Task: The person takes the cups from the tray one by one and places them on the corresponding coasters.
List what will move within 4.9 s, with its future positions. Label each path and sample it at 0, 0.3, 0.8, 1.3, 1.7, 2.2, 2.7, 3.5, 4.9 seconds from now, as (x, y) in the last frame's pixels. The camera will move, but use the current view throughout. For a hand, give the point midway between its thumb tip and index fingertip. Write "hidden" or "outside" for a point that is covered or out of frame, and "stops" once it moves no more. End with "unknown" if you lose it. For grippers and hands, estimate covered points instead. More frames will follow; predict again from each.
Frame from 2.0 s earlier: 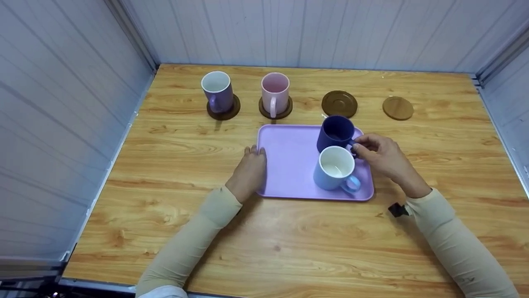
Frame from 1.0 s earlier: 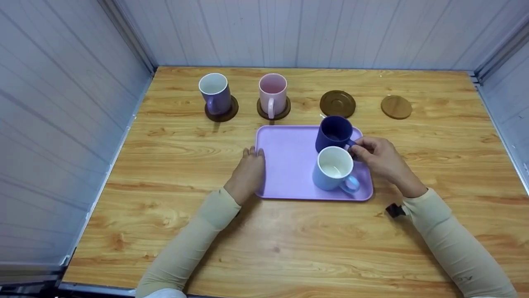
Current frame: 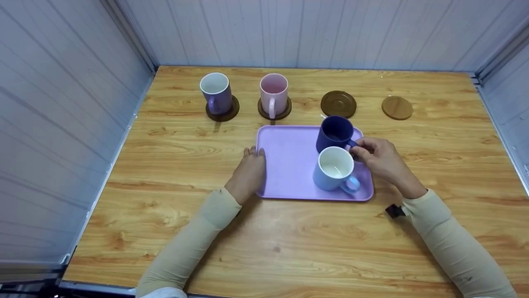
dark blue mug: (334, 134) (334, 135) (343, 125) (354, 96) (352, 83) (349, 81) (345, 88) (342, 92) (341, 93)
right hand: (348, 150) (349, 149) (355, 139) (365, 110) (363, 94) (356, 91) (346, 98) (339, 101) (338, 104)

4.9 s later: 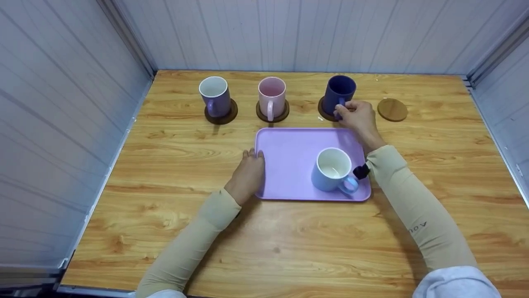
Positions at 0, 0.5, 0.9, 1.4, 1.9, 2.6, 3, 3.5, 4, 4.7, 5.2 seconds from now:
right hand: (335, 107) (343, 104) (351, 102) (353, 121) (354, 150) (346, 172) (343, 182) (343, 184) stops

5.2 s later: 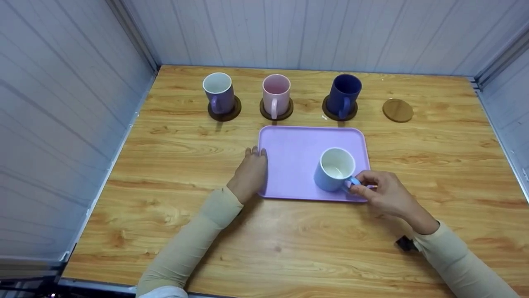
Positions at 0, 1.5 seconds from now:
light blue mug: (336, 170) (369, 123)
right hand: (348, 188) (384, 144)

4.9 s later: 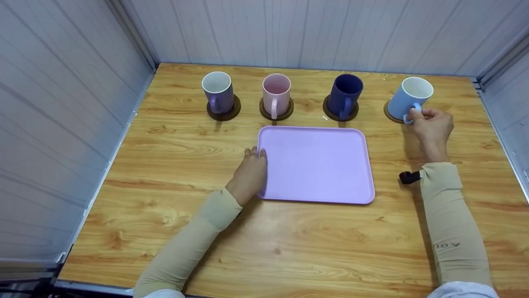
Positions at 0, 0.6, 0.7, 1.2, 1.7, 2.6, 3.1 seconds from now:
right hand: (409, 110) (409, 110) (409, 110) (409, 110) (414, 107) (444, 86) (400, 98)

